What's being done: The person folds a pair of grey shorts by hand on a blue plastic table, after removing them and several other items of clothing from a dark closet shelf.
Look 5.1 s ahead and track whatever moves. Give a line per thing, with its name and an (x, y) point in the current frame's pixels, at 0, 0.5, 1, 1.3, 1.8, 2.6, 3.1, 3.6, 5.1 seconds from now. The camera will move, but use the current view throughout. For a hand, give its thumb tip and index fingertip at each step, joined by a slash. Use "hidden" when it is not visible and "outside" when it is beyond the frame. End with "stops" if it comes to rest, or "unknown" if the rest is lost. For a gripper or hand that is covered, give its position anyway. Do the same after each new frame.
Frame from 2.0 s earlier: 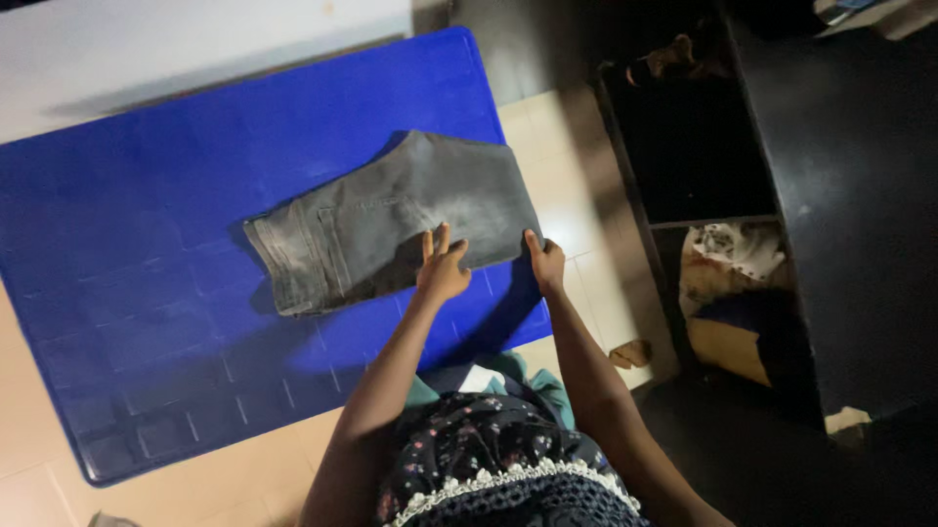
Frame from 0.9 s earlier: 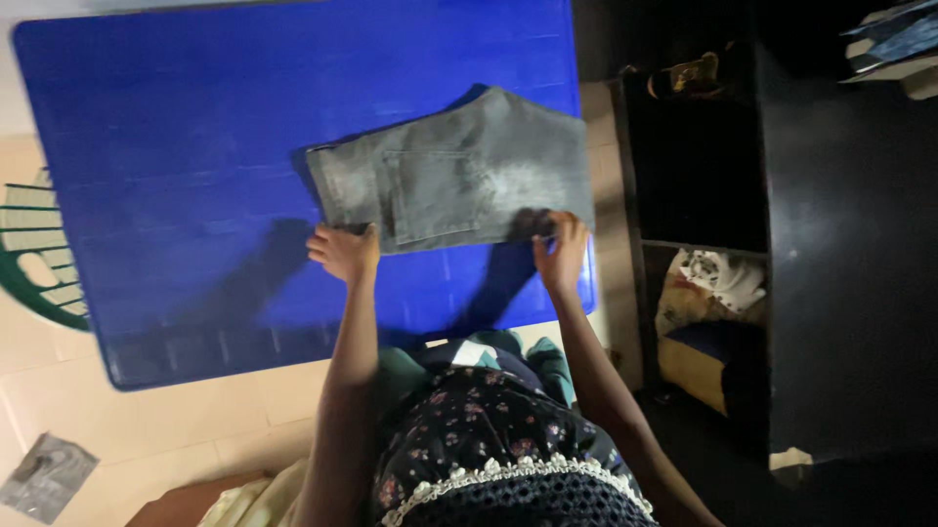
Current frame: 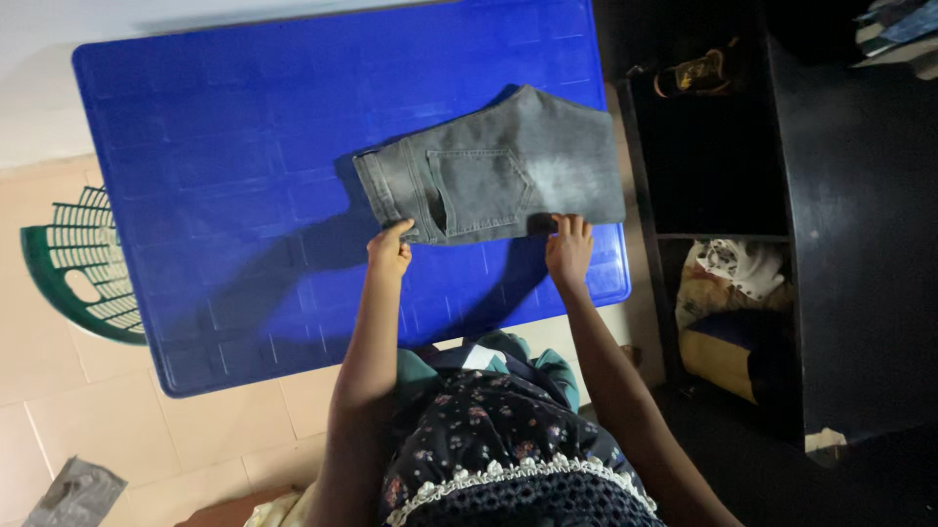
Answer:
grey denim jeans: (498, 168) (517, 159) (424, 189) (436, 189) (434, 193) (447, 192) (463, 190) (453, 189) (437, 183)
left hand: (412, 221)/(401, 229) (450, 179)/(445, 165) (251, 244)/(215, 241) (378, 250)/(359, 221) (519, 232)/(533, 203) (565, 243)/(560, 237) (574, 247)/(569, 241) (590, 185)/(597, 161) (469, 228)/(458, 193)
right hand: (551, 237)/(554, 217) (598, 215)/(605, 200) (456, 259)/(461, 245) (515, 243)/(518, 232) (612, 232)/(627, 242) (609, 223)/(598, 239) (629, 229)/(624, 234) (606, 228)/(599, 257) (536, 216)/(538, 186)

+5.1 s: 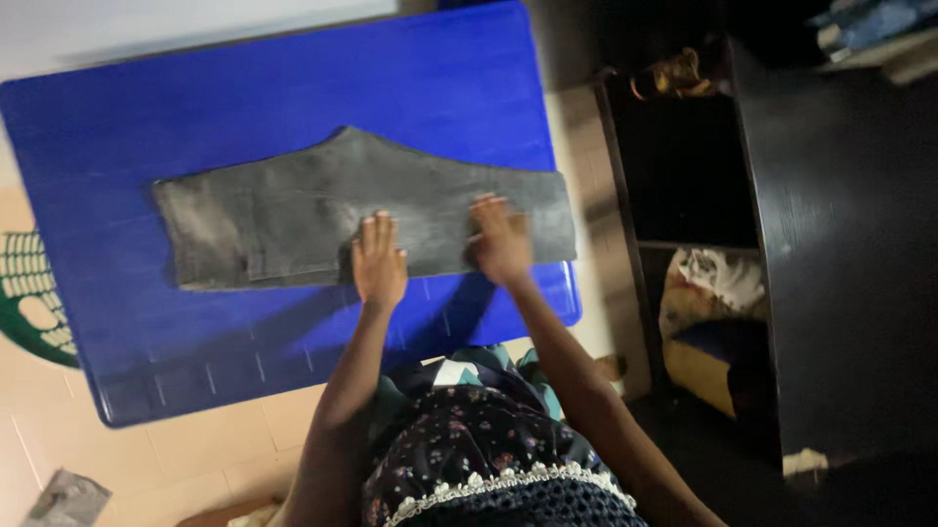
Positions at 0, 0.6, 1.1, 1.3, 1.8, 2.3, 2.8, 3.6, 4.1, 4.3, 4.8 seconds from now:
grey denim jeans: (369, 208) (368, 207) (366, 208) (339, 218) (323, 247) (323, 247) (323, 247) (385, 250) (449, 229) (477, 226) (453, 242)
left hand: (405, 253)/(392, 218) (262, 269)/(218, 286) (250, 242)/(234, 236) (215, 265)/(195, 258) (279, 280)/(254, 246) (378, 250)/(377, 219) (428, 231)/(417, 198) (575, 197)/(568, 168) (634, 201)/(622, 190) (672, 203)/(689, 172) (650, 184)/(646, 172)
right hand: (475, 239)/(477, 209) (406, 282)/(408, 231) (416, 277)/(402, 233) (397, 264)/(380, 240) (311, 305)/(299, 265) (469, 238)/(477, 245) (561, 221)/(579, 207) (611, 238)/(625, 239) (687, 240)/(709, 239) (720, 241)/(764, 223) (684, 229)/(702, 237)

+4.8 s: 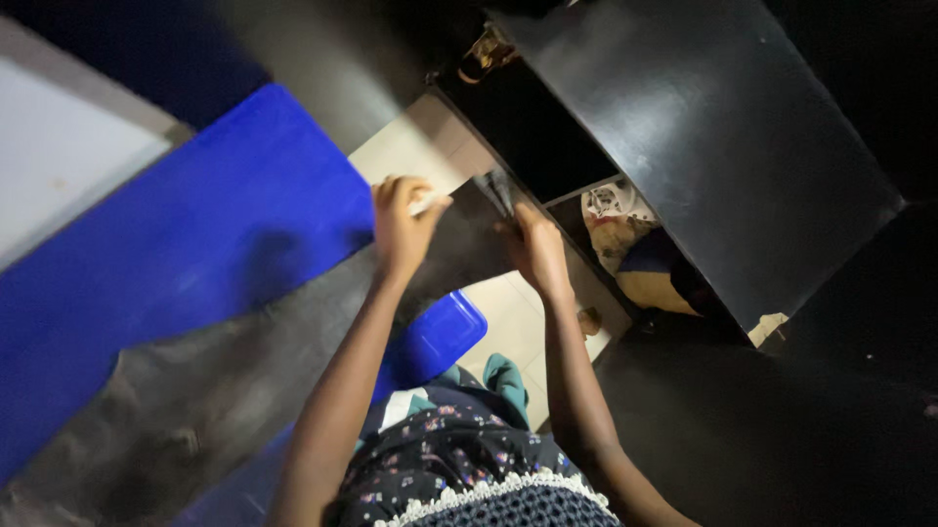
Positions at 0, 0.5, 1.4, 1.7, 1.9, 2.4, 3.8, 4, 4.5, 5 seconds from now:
grey denim jeans: (286, 359) (218, 399) (141, 454) (159, 437) (155, 441) (284, 347) (263, 362) (263, 362) (287, 344) (303, 336)
left hand: (444, 207)/(432, 199) (373, 287)/(350, 271) (135, 509)/outside (218, 442)/(174, 444) (227, 431)/(186, 430) (252, 400)/(212, 398) (236, 403)/(202, 385) (235, 402)/(201, 384) (390, 259)/(372, 236) (401, 240)/(378, 204)
right hand: (497, 228)/(516, 226) (402, 245)/(399, 227) (224, 389)/(238, 360) (313, 330)/(342, 320) (316, 331)/(341, 328) (436, 258)/(453, 251) (291, 395)/(259, 374) (383, 300)/(370, 274) (440, 277)/(452, 263) (460, 304)/(457, 307)

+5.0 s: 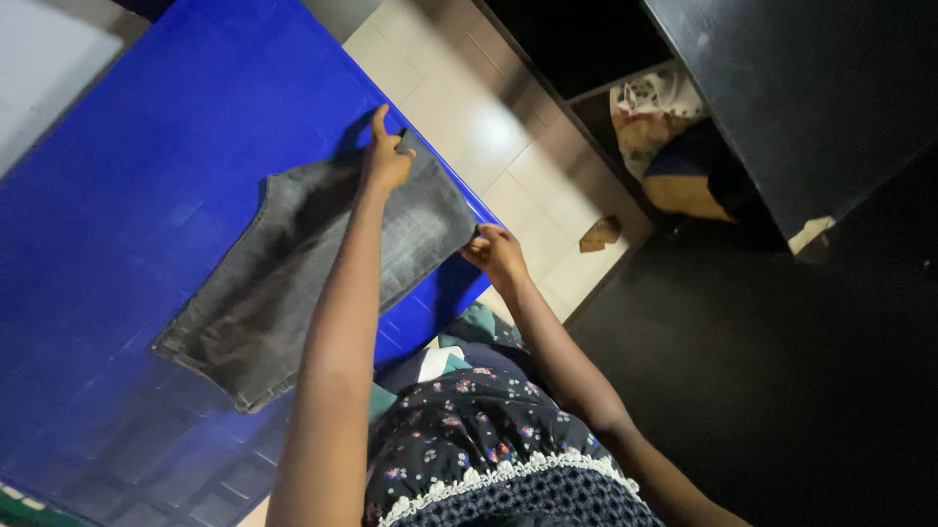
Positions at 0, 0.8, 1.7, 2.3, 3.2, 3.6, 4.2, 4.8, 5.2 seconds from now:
grey denim jeans: (319, 271) (316, 257) (331, 252) (334, 262) (333, 260) (325, 263) (311, 282) stops
left hand: (413, 155)/(382, 112) (409, 144)/(390, 131) (395, 239)/(368, 203) (289, 311)/(235, 308) (259, 363)/(249, 368) (258, 354)/(229, 374) (196, 386)/(177, 399) (288, 318)/(240, 308) (320, 290)/(278, 272)
right hand: (484, 226)/(480, 228) (476, 226)/(483, 222) (401, 190)/(407, 144) (395, 165)/(421, 124) (332, 318)/(312, 282) (316, 318)/(310, 278) (368, 229)/(376, 190) (402, 237)/(404, 193) (363, 212)/(339, 179)

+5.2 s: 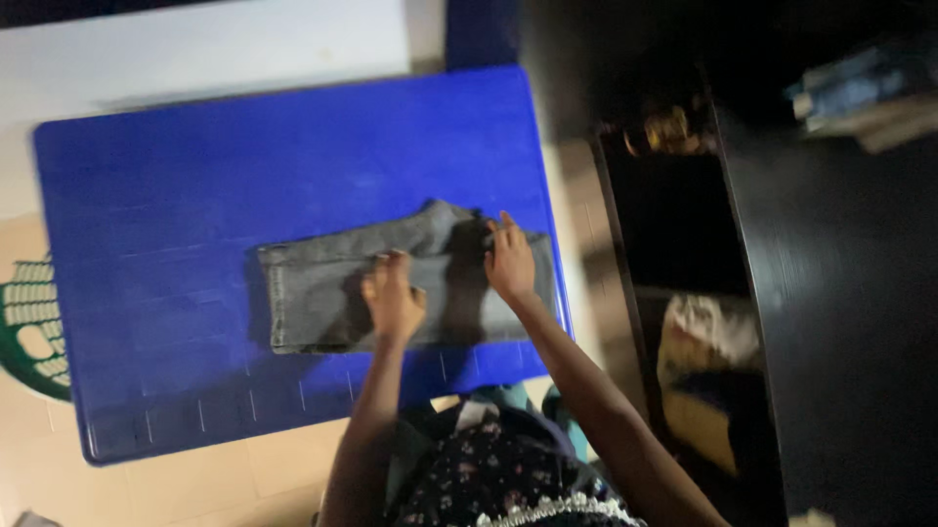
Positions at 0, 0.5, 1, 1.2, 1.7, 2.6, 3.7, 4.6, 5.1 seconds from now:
grey denim jeans: (413, 285) (406, 285) (404, 291) (404, 297) (405, 298) (406, 296) (401, 294) (395, 295) (373, 295)
left hand: (418, 289)/(403, 256) (429, 270)/(426, 254) (424, 285)/(428, 269) (423, 273)/(427, 254) (436, 260)/(421, 256) (433, 255)/(416, 247) (506, 286)/(503, 246) (477, 289)/(468, 255) (456, 291)/(455, 263)
right hand: (489, 255)/(493, 222) (434, 217)/(420, 209) (427, 263)/(421, 256) (441, 258)/(436, 253) (501, 254)/(513, 240) (519, 245)/(543, 233) (534, 263)/(532, 250) (529, 295)/(549, 290) (455, 306)/(476, 258)

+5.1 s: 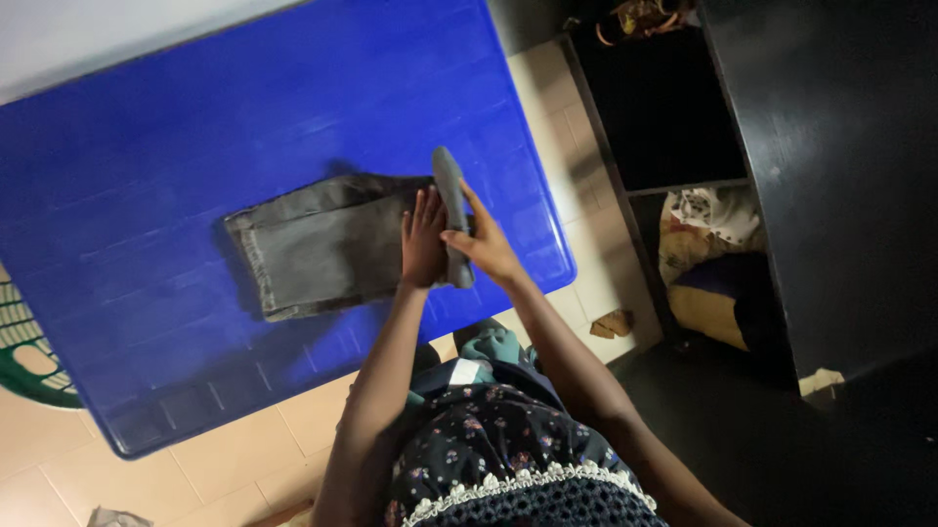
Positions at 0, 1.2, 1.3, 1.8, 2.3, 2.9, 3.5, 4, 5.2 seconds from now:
grey denim jeans: (359, 243) (341, 246) (342, 246) (341, 244) (392, 240) (380, 239) (381, 249) (377, 254) (371, 254)
left hand: (445, 225)/(439, 195) (360, 206)/(348, 208) (359, 207)/(346, 211) (386, 237)/(367, 203) (433, 234)/(415, 199) (331, 242)/(366, 234) (331, 236)/(321, 245) (324, 263)/(318, 276) (324, 240)/(279, 230)
right hand: (445, 238)/(458, 183) (393, 189)/(412, 182) (394, 186)/(412, 180) (429, 221)/(455, 202) (466, 232)/(476, 217) (350, 279)/(363, 232) (379, 200)/(389, 180) (430, 239)/(446, 240) (403, 177)/(414, 177)

